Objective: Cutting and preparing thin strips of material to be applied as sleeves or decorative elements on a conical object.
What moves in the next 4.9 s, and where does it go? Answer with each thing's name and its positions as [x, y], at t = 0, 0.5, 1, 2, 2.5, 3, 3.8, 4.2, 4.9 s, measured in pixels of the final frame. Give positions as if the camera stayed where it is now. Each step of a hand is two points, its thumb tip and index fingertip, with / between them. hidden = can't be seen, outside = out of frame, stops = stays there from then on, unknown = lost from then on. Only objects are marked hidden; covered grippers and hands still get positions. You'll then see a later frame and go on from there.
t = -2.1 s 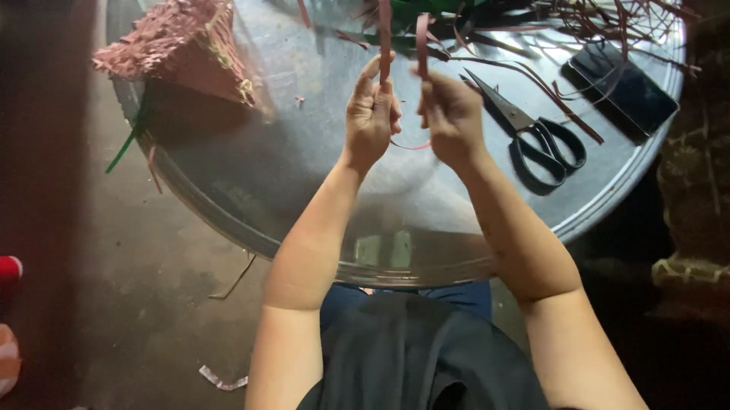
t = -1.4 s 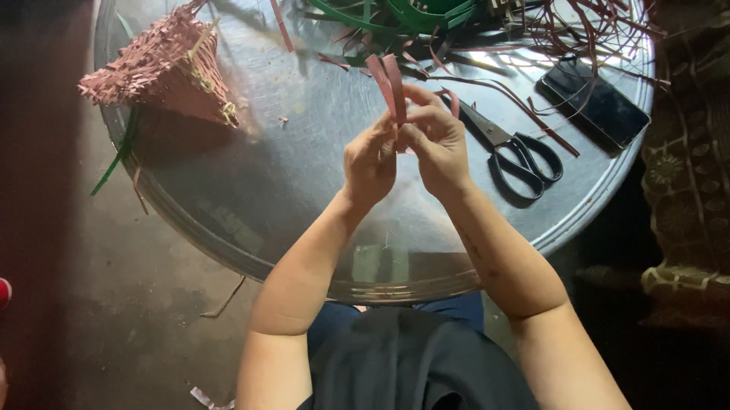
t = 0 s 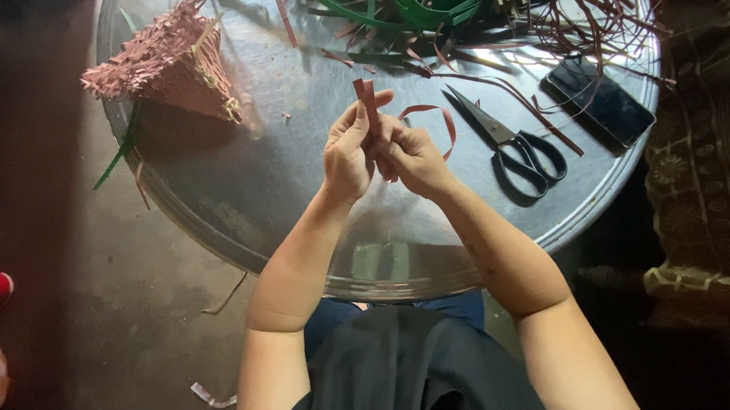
pink plastic strip: [447, 117] [450, 123] [331, 138] [275, 112] [299, 85] [284, 88] [282, 92] [291, 108] [314, 92]
left hand: [362, 104]/[387, 94] [352, 103]/[383, 111] [188, 71]/[220, 73] [131, 58]/[103, 14] [129, 52]/outside [111, 46]/[100, 4] [112, 55]/[88, 31] [94, 62]/[110, 26] [152, 69]/[138, 43]
right hand: [374, 141]/[375, 163] [378, 144]/[379, 173] [405, 172]/[394, 182] [389, 157]/[387, 146] [441, 98]/[441, 113] [422, 117]/[422, 123] [433, 127]/[431, 121] [432, 131]/[428, 140] [459, 99]/[461, 89]

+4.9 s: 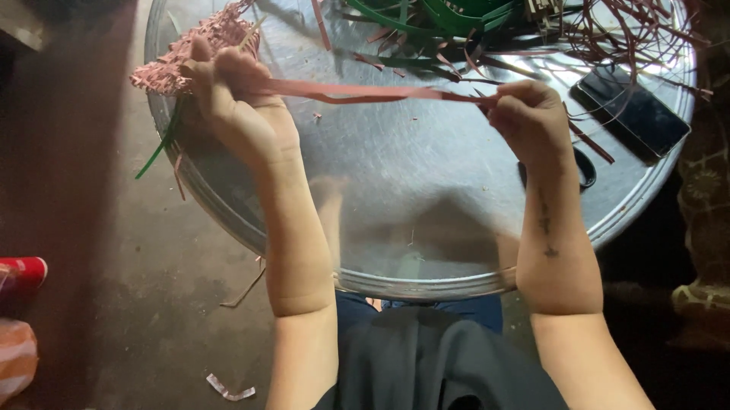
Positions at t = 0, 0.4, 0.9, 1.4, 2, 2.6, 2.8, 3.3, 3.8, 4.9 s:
black-handled scissors: [576, 162] [576, 162] [576, 162] [576, 162] [576, 162] [576, 162] [576, 162] [542, 154] [534, 251] [505, 265]
pink plastic strip: [354, 92] [378, 87] [372, 84] [441, 42] [362, 161] [362, 157] [354, 148] [357, 146] [360, 173] [354, 172]
left hand: [206, 66]/[194, 42] [239, 66]/[226, 44] [216, 75]/[221, 46] [325, 61]/[241, 67] [465, 154]/[474, 143] [457, 147]/[463, 152] [443, 133]/[443, 143] [439, 133]/[441, 142] [463, 144]/[462, 153] [457, 158]/[455, 165]
right hand: [496, 102]/[498, 93] [520, 79]/[529, 78] [514, 78]/[525, 81] [541, 75]/[545, 82] [468, 138]/[473, 144] [462, 146]/[471, 134] [540, 140]/[564, 121] [545, 186]/[554, 146] [570, 294]/[478, 277] [537, 312]/[459, 287]

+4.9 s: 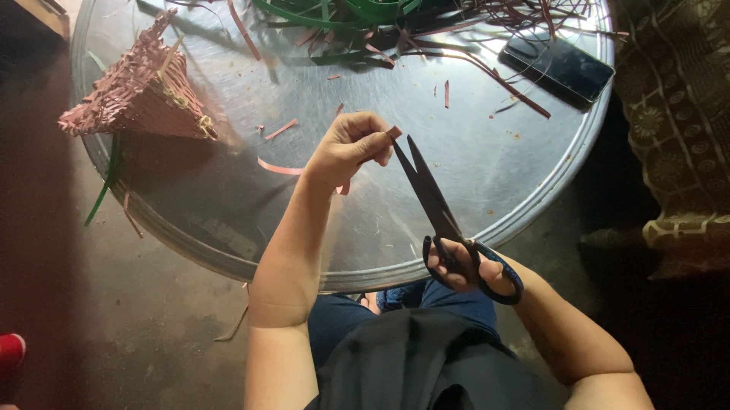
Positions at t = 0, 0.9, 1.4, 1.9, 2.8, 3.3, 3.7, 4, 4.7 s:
black-handled scissors: [447, 225] [451, 219] [441, 217] [499, 110] [432, 36] [439, 45] [506, 30] [479, 23] [457, 18]
pink plastic strip: [297, 171] [308, 183] [303, 172] [318, 152] [315, 69] [326, 63] [362, 150] stops
pink plastic strip: [245, 33] [245, 33] [245, 33] [245, 33] [245, 33] [245, 33] [245, 33] [245, 33] [250, 9]
left hand: [390, 136]/[391, 144] [418, 170]/[420, 176] [410, 164]/[409, 172] [423, 161]/[427, 159] [351, 104]/[345, 91] [352, 113]/[348, 115] [341, 67]/[342, 70] [306, 25]/[305, 24] [259, 29]/[262, 33]
right hand: [498, 267]/[427, 263] [482, 259]/[429, 254] [478, 241]/[433, 267] [439, 151]/[448, 140] [407, 67]/[421, 59] [413, 69]/[422, 68] [473, 27]/[486, 37] [449, 39]/[469, 45] [436, 53]/[460, 51]

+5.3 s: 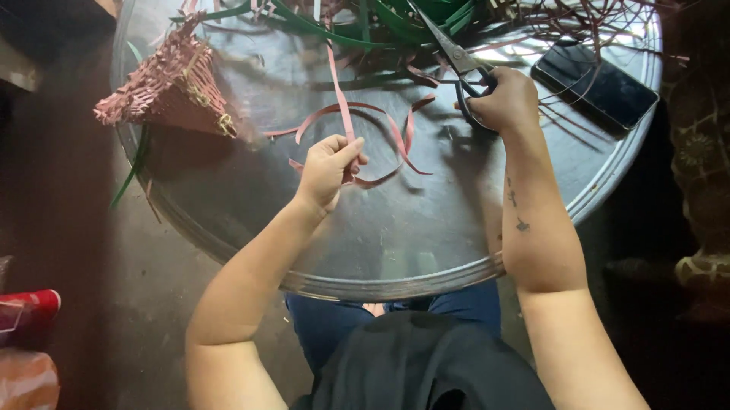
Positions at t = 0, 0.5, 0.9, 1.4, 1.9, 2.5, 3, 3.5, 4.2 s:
pink plastic strip: [338, 89] [335, 97] [344, 102] [354, 100] [347, 108] [337, 161] [265, 174] [296, 212] [400, 184]
left hand: [361, 140]/[355, 156] [365, 136]/[367, 151] [381, 155]/[379, 163] [332, 56]/[339, 68] [344, 63]/[342, 64] [335, 54]/[341, 60] [324, 52]/[328, 75] [257, 82]/[288, 94] [398, 101]/[401, 117]
right hand: [456, 105]/[482, 96] [461, 102]/[483, 98] [410, 108]/[409, 106] [374, 145]/[375, 151] [370, 166]/[368, 166] [396, 240]/[389, 239] [395, 216]/[391, 222] [421, 158]/[406, 158] [391, 140]/[387, 140]

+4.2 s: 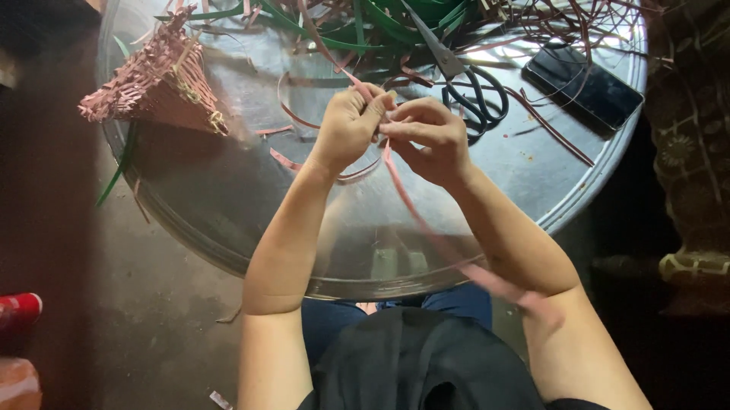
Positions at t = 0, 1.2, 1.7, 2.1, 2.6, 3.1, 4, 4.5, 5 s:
pink plastic strip: [394, 171] [335, 169] [334, 139] [382, 190] [411, 189] [413, 196] [396, 209] [339, 169] [329, 167]
left hand: [391, 93]/[394, 109] [222, 70]/[239, 62] [255, 73]/[279, 90] [363, 93]/[365, 116] [388, 111]/[391, 95] [404, 135]/[406, 100] [370, 109]/[374, 89] [254, 83]/[261, 67] [239, 92]/[229, 63]
right hand: [384, 131]/[379, 130] [366, 145]/[367, 146] [356, 165]/[359, 158] [420, 114]/[428, 79] [429, 93]/[411, 85] [408, 109]/[402, 110] [378, 141]/[369, 133] [345, 190]/[339, 187] [344, 195]/[340, 194]

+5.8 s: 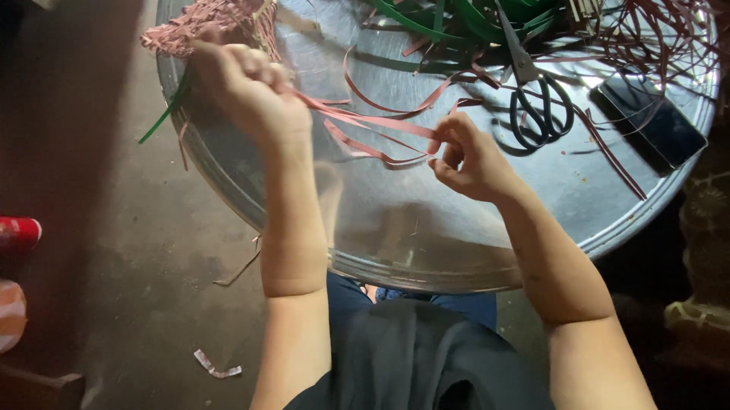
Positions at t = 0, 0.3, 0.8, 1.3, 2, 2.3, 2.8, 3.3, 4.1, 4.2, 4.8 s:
pink plastic strip: [354, 117] [325, 102] [317, 114] [337, 93] [350, 96] [347, 91] [348, 79] [424, 6] [369, 72] [366, 75] [270, 110]
left hand: [199, 47]/[214, 26] [137, 68]/[139, 43] [146, 75]/[132, 66] [150, 73]/[184, 59] [196, 80]/[194, 59] [167, 65]/[176, 47] [175, 57]/[177, 38] [262, 48]/[182, 45] [469, 141]/[466, 138] [466, 138]/[461, 143] [201, 173]/[210, 169]
right hand: [432, 163]/[438, 140] [439, 145]/[448, 145] [452, 148]/[463, 144] [507, 105]/[502, 95] [482, 97]/[480, 94] [474, 100]/[474, 106] [493, 85]/[490, 93] [551, 86]/[547, 92] [484, 139]/[472, 144] [476, 138]/[471, 141] [537, 117]/[561, 87]

